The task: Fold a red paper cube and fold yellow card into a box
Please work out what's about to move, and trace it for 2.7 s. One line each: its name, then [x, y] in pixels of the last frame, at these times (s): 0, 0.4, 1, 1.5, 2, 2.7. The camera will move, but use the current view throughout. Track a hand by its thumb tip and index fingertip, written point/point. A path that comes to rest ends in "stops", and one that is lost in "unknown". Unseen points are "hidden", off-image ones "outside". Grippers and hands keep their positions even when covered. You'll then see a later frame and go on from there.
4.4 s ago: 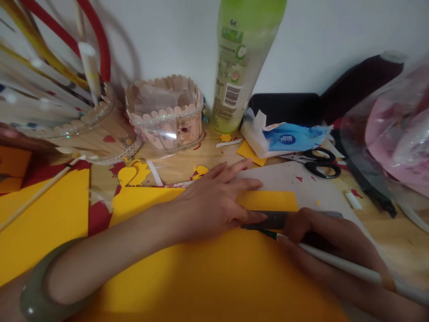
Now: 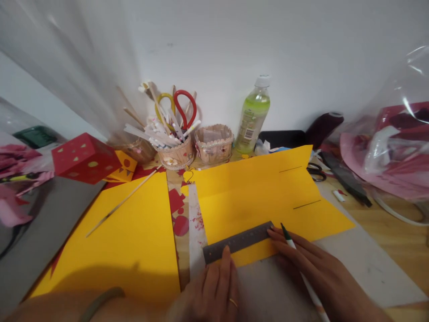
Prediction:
white pen with green tip: [305, 276] [298, 270] [299, 274] [297, 272] [298, 273] [298, 268]
left hand: [232, 280]/[233, 264] [227, 273]/[225, 253] [228, 269]/[225, 251] [229, 275]/[225, 253] [225, 272]/[224, 252] [230, 267]/[230, 248]
right hand: [299, 263]/[271, 240] [294, 260]/[268, 240] [289, 258]/[269, 242] stops

